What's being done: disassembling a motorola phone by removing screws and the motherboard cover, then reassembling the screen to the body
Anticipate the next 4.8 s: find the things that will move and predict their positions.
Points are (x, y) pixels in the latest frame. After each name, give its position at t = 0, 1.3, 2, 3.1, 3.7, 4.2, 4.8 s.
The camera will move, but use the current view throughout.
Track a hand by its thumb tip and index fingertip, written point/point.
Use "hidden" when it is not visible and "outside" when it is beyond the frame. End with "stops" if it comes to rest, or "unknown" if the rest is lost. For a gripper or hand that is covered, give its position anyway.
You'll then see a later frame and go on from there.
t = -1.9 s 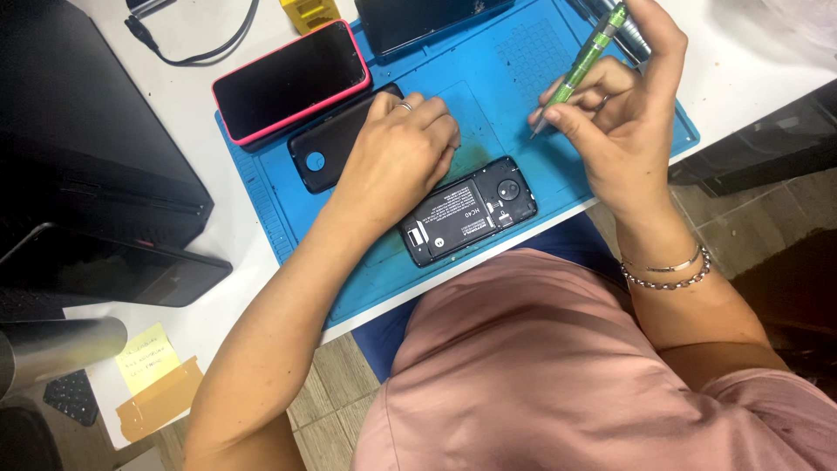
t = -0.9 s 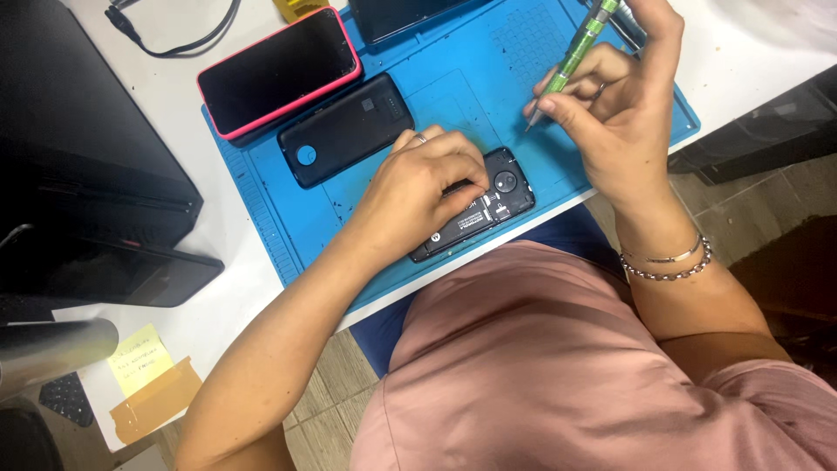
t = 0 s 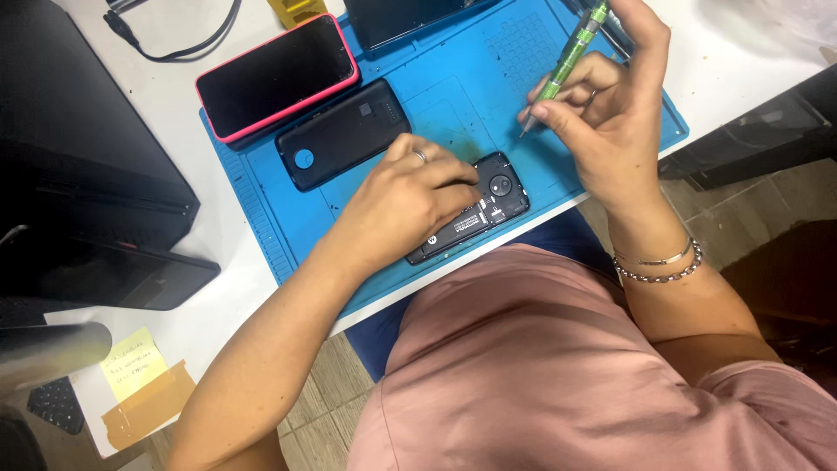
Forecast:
green precision screwdriver: (566, 64) (499, 137) (493, 155) (489, 160) (489, 158) (490, 153) (486, 163)
left hand: (477, 202)/(475, 197) (464, 201)/(463, 203) (458, 202)/(458, 202) stops
right hand: (532, 102)/(613, 3) (481, 180)/(520, 89) (503, 173)/(512, 120) (493, 176)/(490, 115) (484, 184)/(486, 116) (481, 183)/(495, 106) (484, 187)/(488, 124)

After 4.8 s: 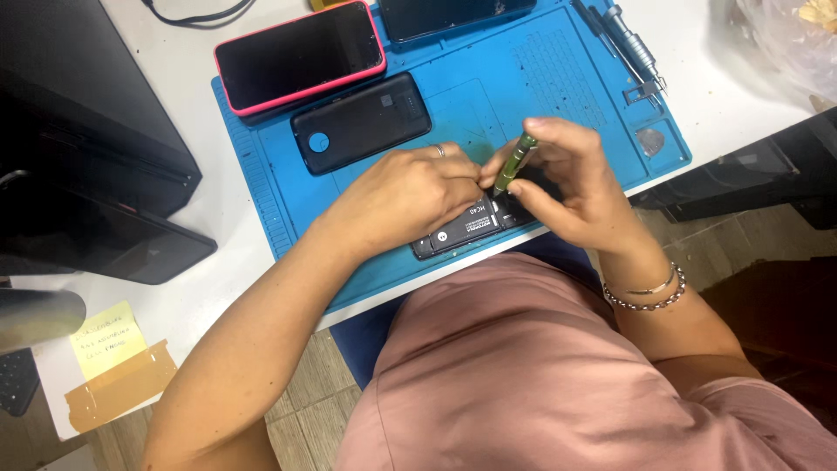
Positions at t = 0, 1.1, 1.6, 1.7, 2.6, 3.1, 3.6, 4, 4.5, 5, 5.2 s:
green precision screwdriver: (514, 162) (521, 151) (584, 104) (584, 105) (590, 100) (559, 146) (588, 103) stops
left hand: (474, 202)/(474, 199) (477, 205)/(477, 200) (453, 136)/(454, 123) (446, 127)/(449, 115) (464, 133)/(463, 142) (477, 133)/(462, 140) (519, 187)/(516, 183) (523, 196)/(520, 192) (523, 200)/(523, 196) (522, 201)/(522, 193) (520, 198)/(516, 199)
right hand: (507, 187)/(523, 124) (500, 183)/(544, 106) (551, 128)/(639, 42) (549, 132)/(635, 42) (554, 125)/(643, 39) (540, 174)/(570, 87) (563, 123)/(620, 42) stops

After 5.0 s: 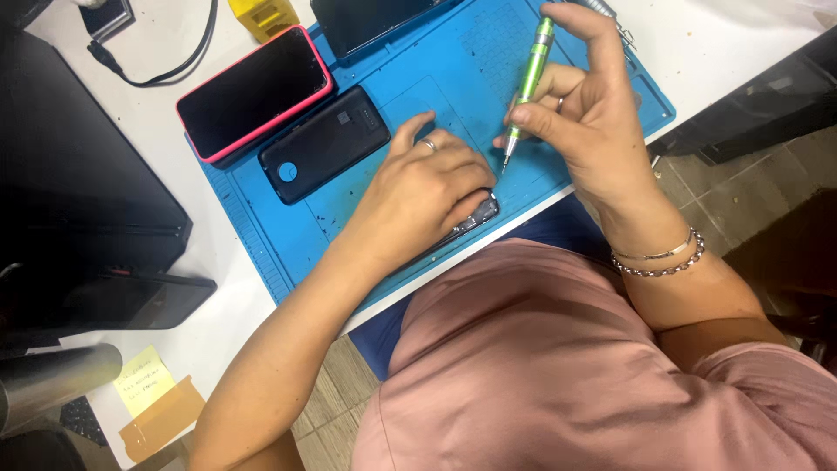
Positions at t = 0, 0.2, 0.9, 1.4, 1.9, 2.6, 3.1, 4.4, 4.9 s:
left hand: (488, 195)/(487, 187) (488, 191)/(483, 194) (486, 180)/(486, 184) (485, 183)/(485, 182) (482, 196)/(489, 190) (482, 196)/(487, 189) (479, 206)/(491, 197) (486, 213)/(491, 193) (485, 210)/(491, 194)

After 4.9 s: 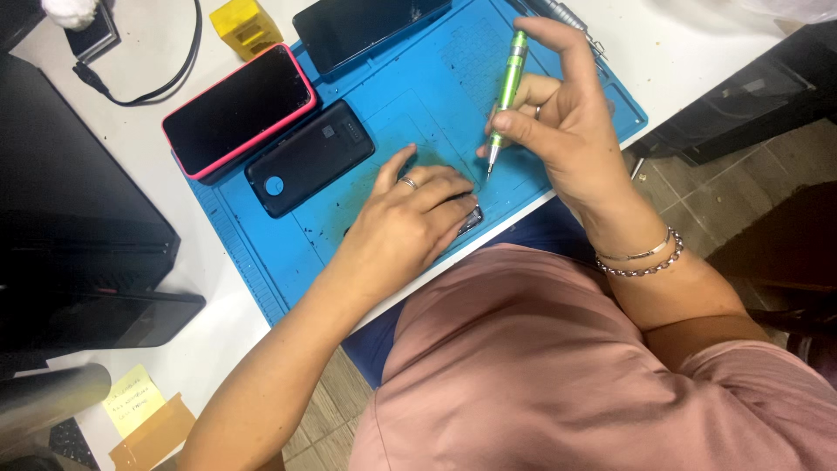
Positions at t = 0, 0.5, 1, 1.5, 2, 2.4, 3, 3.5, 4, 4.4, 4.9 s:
green precision screwdriver: (506, 97) (484, 115) (479, 136) (474, 141) (479, 167) (466, 180) (466, 173) (463, 174) (476, 159) (470, 164) (464, 169)
opened Motorola phone with exposed battery: (415, 224) (413, 223) (399, 231) (402, 231) (403, 230) (400, 232) (400, 234) (403, 234) (404, 233) stops
left hand: (469, 218)/(474, 203) (452, 245)/(457, 217) (445, 247)/(448, 215) stops
right hand: (487, 120)/(520, 28) (468, 147)/(496, 49) (464, 162)/(486, 81) (458, 169)/(479, 90) (473, 193)/(493, 142) (471, 195)/(465, 155) (473, 191)/(468, 150) (479, 188)/(463, 146) (468, 196)/(493, 127) (467, 194)/(482, 132) (472, 192)/(463, 133)

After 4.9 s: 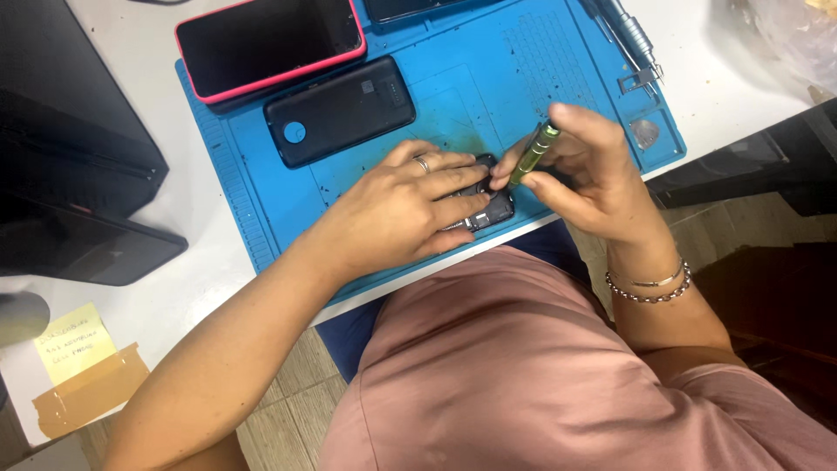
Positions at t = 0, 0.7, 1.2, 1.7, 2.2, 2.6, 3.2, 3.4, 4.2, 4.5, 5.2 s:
green precision screwdriver: (532, 154) (537, 156) (544, 138) (544, 145) (621, 71) (560, 107) (551, 117) (553, 114) (563, 106) (549, 124) (548, 125)
left hand: (474, 239)/(486, 202) (474, 239)/(487, 204) (475, 237)/(486, 203) (473, 236)/(486, 202) (441, 150)/(448, 133) (439, 155)/(443, 141) (441, 149)/(439, 144) (441, 147)/(441, 142) (431, 132)/(437, 142) (441, 108)/(438, 133) (456, 137)/(447, 142)
right hand: (526, 181)/(554, 113) (532, 181)/(557, 129) (527, 167)/(572, 83) (514, 186)/(576, 107) (597, 85)/(702, 5) (541, 140)/(601, 39) (540, 149)/(590, 33) (540, 153)/(587, 40) (544, 141)/(597, 43) (532, 164)/(574, 74) (528, 166)/(574, 76)

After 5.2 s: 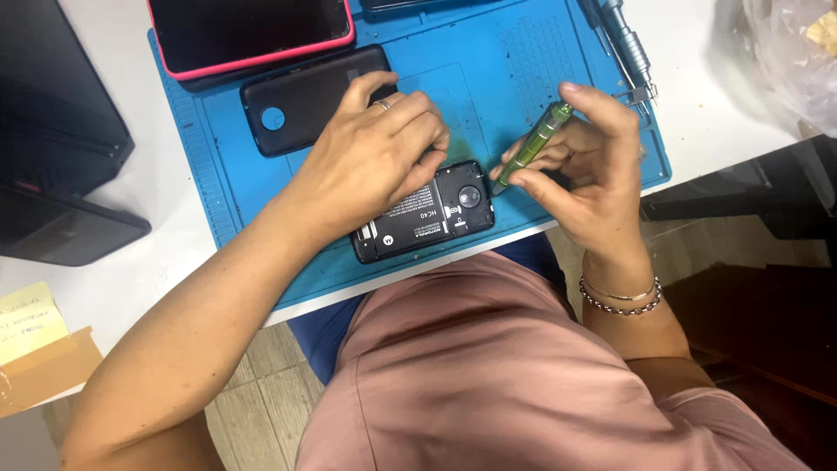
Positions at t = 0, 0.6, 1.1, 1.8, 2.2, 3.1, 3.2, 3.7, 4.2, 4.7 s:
green precision screwdriver: (535, 143) (514, 182) (524, 166) (572, 131) (576, 129) (575, 129) (575, 131) (575, 130) (572, 131) (541, 145)
opened Motorola phone with exposed battery: (422, 212) (422, 212) (422, 212) (422, 212) (422, 212) (422, 212) (422, 212) (422, 212) (426, 218) (416, 194)
left hand: (442, 143)/(432, 148) (445, 159)/(434, 159) (448, 169)/(438, 169) (500, 208)/(493, 213) (507, 225)/(498, 226) (499, 223)/(497, 225) (503, 222)/(497, 225) (498, 221)/(502, 221) (460, 238)/(480, 163) (459, 218)/(470, 153)
right hand: (512, 182)/(565, 96) (497, 205)/(533, 161) (488, 195)/(559, 123) (535, 154)/(624, 66) (540, 153)/(626, 66) (537, 155)/(625, 66) (538, 155)/(624, 68) (540, 153)/(625, 65) (534, 157)/(622, 70) (505, 170)/(578, 92)

